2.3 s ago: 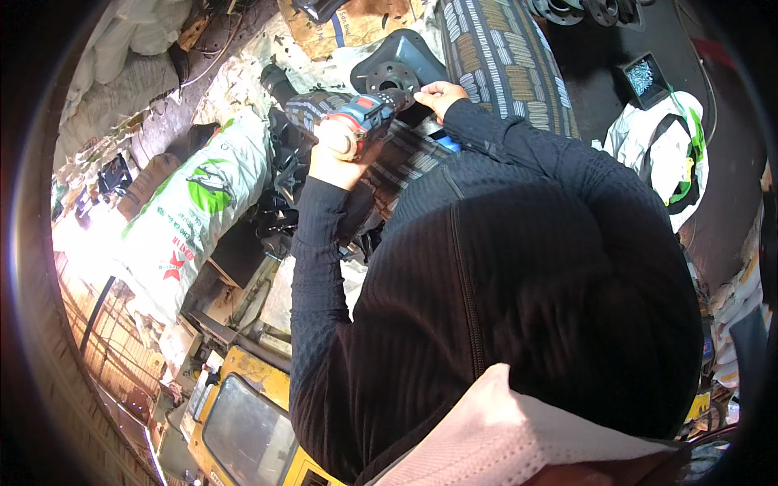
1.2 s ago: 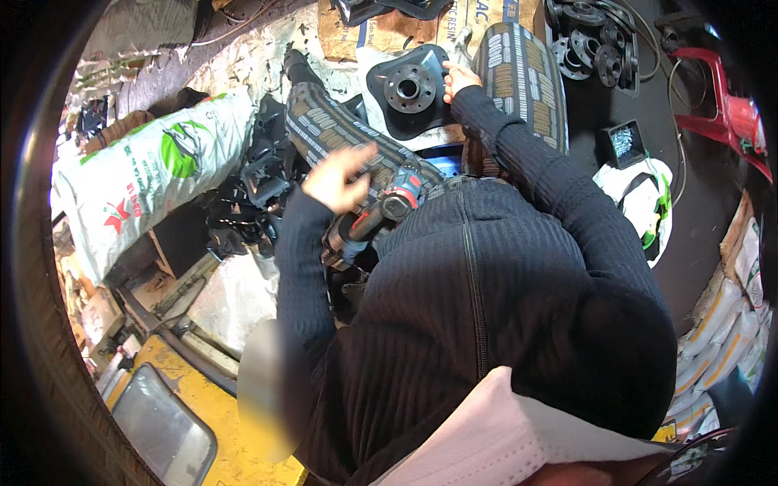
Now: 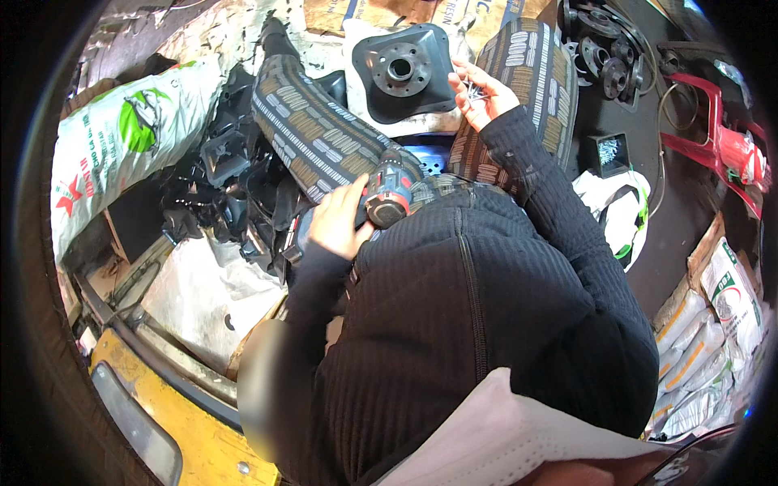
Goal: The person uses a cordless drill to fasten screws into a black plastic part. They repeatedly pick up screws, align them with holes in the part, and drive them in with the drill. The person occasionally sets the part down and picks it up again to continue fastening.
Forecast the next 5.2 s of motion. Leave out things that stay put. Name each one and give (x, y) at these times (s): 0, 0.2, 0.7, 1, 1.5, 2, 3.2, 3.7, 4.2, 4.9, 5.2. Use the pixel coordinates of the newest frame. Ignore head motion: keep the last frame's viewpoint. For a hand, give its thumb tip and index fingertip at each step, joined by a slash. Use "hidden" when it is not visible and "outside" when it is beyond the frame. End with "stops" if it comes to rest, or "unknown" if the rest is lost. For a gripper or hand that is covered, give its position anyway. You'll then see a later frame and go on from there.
blue and red cordless drill: (384, 198) (352, 177) (364, 171) (361, 166) (377, 175) (378, 173) (338, 100) (337, 95) (340, 73) (350, 106) (338, 98)
handful of silver screws: (473, 92) (467, 98) (445, 101) (442, 101) (430, 110) (417, 108) hidden hidden hidden hidden hidden
left hand: (366, 224)/(361, 174) (364, 202)/(349, 166) (376, 191)/(371, 152) (371, 184)/(370, 149) (377, 197)/(354, 133) (372, 200)/(355, 133) (341, 137)/(323, 103) (324, 138)/(316, 103) (324, 117)/(320, 91) (337, 132)/(342, 107) (342, 131)/(331, 102)
right hand: (473, 68)/(456, 61) (463, 81)/(441, 65) (441, 78)/(418, 66) (437, 77)/(415, 68) (424, 80)/(406, 74) (407, 83)/(394, 75) (414, 80)/(410, 92) (412, 84)/(406, 97) (411, 83)/(405, 94) (409, 93)/(405, 103) (409, 85)/(408, 96)

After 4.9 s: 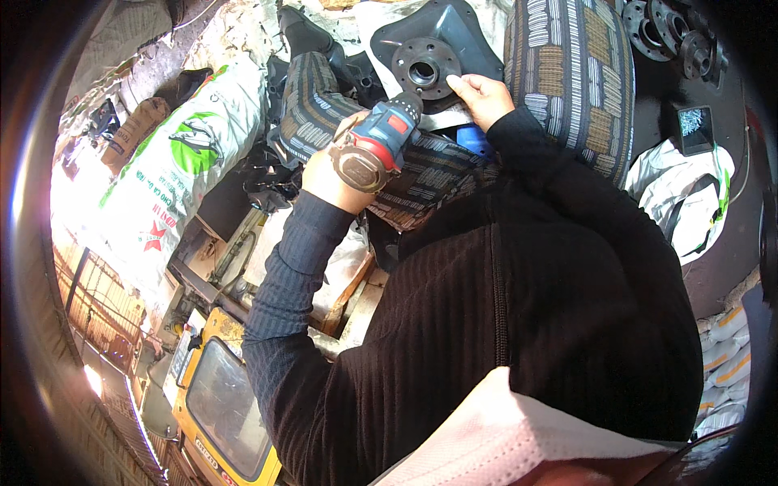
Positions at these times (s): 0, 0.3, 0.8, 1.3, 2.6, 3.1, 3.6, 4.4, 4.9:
blue and red cordless drill: (377, 143) (366, 119) (402, 180) (395, 180) (370, 167) (378, 121) (399, 126) (377, 148) (402, 174)
left hand: (375, 161)/(373, 133) (382, 153)/(365, 119) (428, 216)/(418, 193) (418, 214)/(407, 191) (394, 201)/(386, 177) (392, 157)/(379, 124) (401, 163)/(387, 113) (404, 178)/(398, 156) (431, 209)/(421, 188)
right hand: (449, 82)/(448, 90) (447, 73)/(451, 79) (486, 88)/(459, 80) (467, 91)/(443, 85) (454, 89)/(442, 92) (454, 80)/(449, 85) (446, 84)/(449, 98) (477, 79)/(463, 73) (476, 84)/(465, 80)

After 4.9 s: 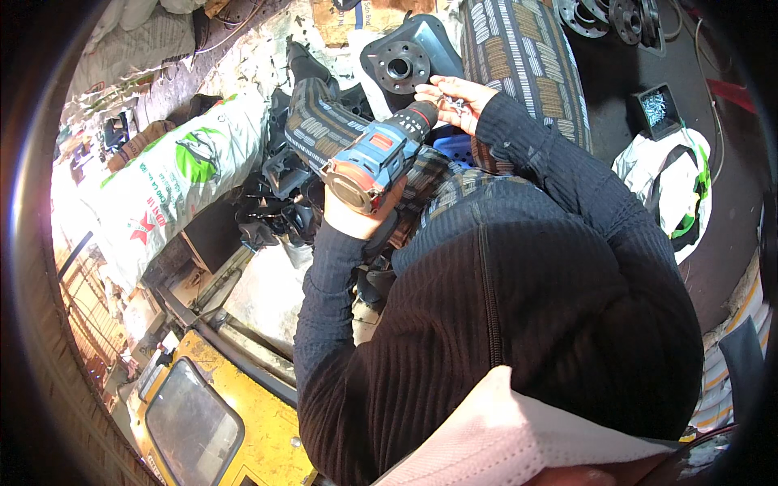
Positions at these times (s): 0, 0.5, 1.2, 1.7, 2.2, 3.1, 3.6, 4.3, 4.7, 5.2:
blue and red cordless drill: (377, 158) (380, 156) (342, 102) (345, 86) (358, 91) (409, 205) stops
black plastic horn with flange: (410, 60) (410, 60) (411, 64) (413, 61) (413, 64) outside outside outside stops
black plastic horn: hidden hidden hidden hidden hidden (247, 145) (278, 114) (274, 113) (252, 72) (430, 78)
left hand: (402, 181)/(392, 159) (402, 172)/(390, 139) (360, 125)/(342, 95) (348, 102)/(338, 87) (357, 108)/(351, 90) (293, 149)/(291, 138) (294, 112)/(285, 114) (279, 116)/(280, 123) (255, 95)/(252, 93) (430, 90)/(418, 87)
right hand: (442, 81)/(434, 81) (438, 77)/(428, 79) (435, 85)/(429, 93) (414, 86)/(426, 104) (417, 93)/(425, 108) (360, 2)/outside (399, 3)/outside outside (622, 21)/(620, 19) outside

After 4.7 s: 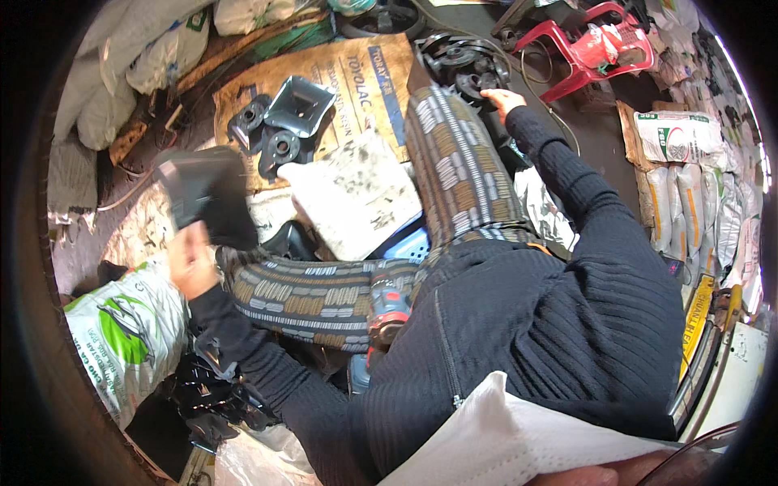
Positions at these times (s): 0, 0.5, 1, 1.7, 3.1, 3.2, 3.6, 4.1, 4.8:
blue and red cordless drill: (384, 318) (384, 318) (384, 318) (384, 318) (389, 292) (395, 294) (401, 290) (325, 270) (295, 247)
black plastic horn: (209, 197) (378, 187) (379, 192) (370, 199) (365, 188) stops
left hand: (203, 231)/(197, 232) (367, 207)/(356, 206) (346, 218)/(333, 211) (350, 213)/(328, 202) (409, 295)/(369, 256) (410, 296)/(372, 259) (414, 299)/(380, 258) (358, 278)/(336, 261) (334, 260)/(303, 239)
right hand: (486, 92)/(482, 92) (454, 67)/(449, 52) (472, 66)/(460, 55) (394, 172)/(379, 166) (385, 186)/(380, 196) (384, 187)/(379, 200) (384, 186)/(374, 206) (373, 194)/(376, 195) (357, 184)/(364, 191)

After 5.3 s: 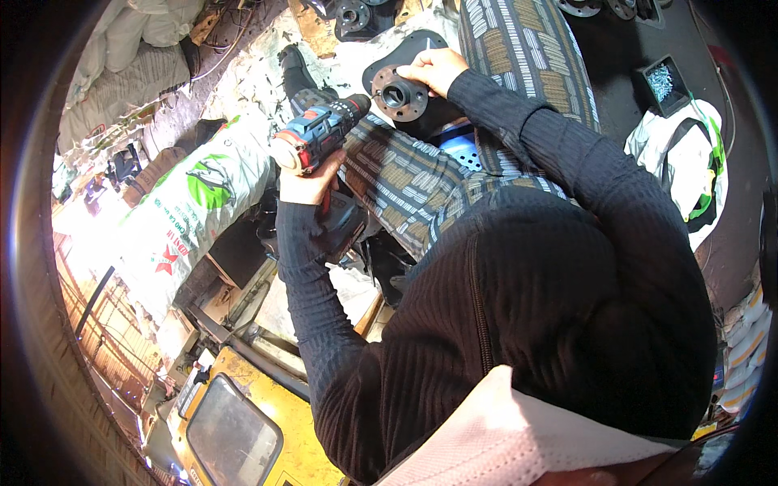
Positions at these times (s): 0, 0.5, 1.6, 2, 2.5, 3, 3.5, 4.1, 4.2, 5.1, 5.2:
blue and red cordless drill: (316, 134) (336, 129) (368, 182) (381, 183) (367, 193) (373, 192) (360, 199) (355, 192) (353, 184) (372, 165) (376, 165)
handful of silver screws: hidden hidden (453, 97) (447, 106) (445, 117) (441, 118) (428, 124) hidden hidden hidden hidden
left hand: (341, 156)/(331, 144) (348, 149)/(333, 127) (389, 213)/(385, 198) (397, 207)/(388, 187) (386, 216)/(378, 199) (390, 214)/(381, 196) (380, 227)/(366, 204) (368, 213)/(362, 193) (366, 205)/(357, 184) (370, 178)/(364, 160) (372, 174)/(366, 156)
right hand: (398, 73)/(413, 78) (416, 79)/(433, 78) (444, 76)/(418, 70) (430, 89)/(407, 79) (432, 92)/(408, 95) (432, 98)/(403, 97) (425, 110)/(415, 111) (436, 126)/(429, 131) (439, 121)/(434, 126) (435, 110)/(439, 113) (435, 111)/(441, 114)

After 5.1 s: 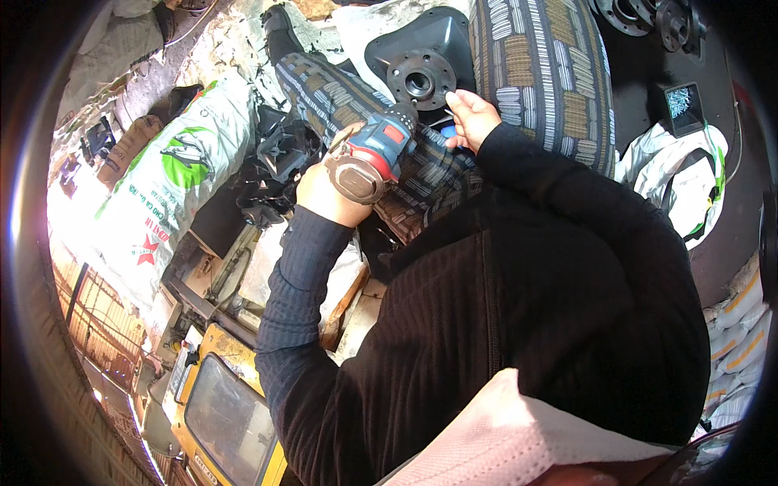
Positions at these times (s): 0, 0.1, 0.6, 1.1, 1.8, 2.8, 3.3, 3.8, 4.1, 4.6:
blue and red cordless drill: (372, 153) (375, 153) (369, 205) (388, 208) (379, 202) (366, 200) (396, 178) (394, 152) (402, 151) (390, 145)
handful of silver screws: hidden hidden (473, 130) (470, 129) (472, 128) (462, 128) stops
left hand: (373, 174)/(367, 153) (375, 169)/(368, 148) (389, 218)/(390, 197) (398, 226)/(393, 208) (398, 219)/(395, 206) (388, 213)/(387, 196) (395, 200)/(388, 157) (388, 177)/(388, 143) (404, 174)/(405, 139) (404, 178)/(396, 148)
right hand: (445, 95)/(446, 96) (445, 96)/(448, 96) (461, 114)/(445, 104) (463, 109)/(433, 100) (470, 107)/(461, 112) (447, 99)/(442, 108) (443, 94)/(430, 101) (440, 107)/(439, 114) (434, 100)/(435, 118) (445, 100)/(434, 108)

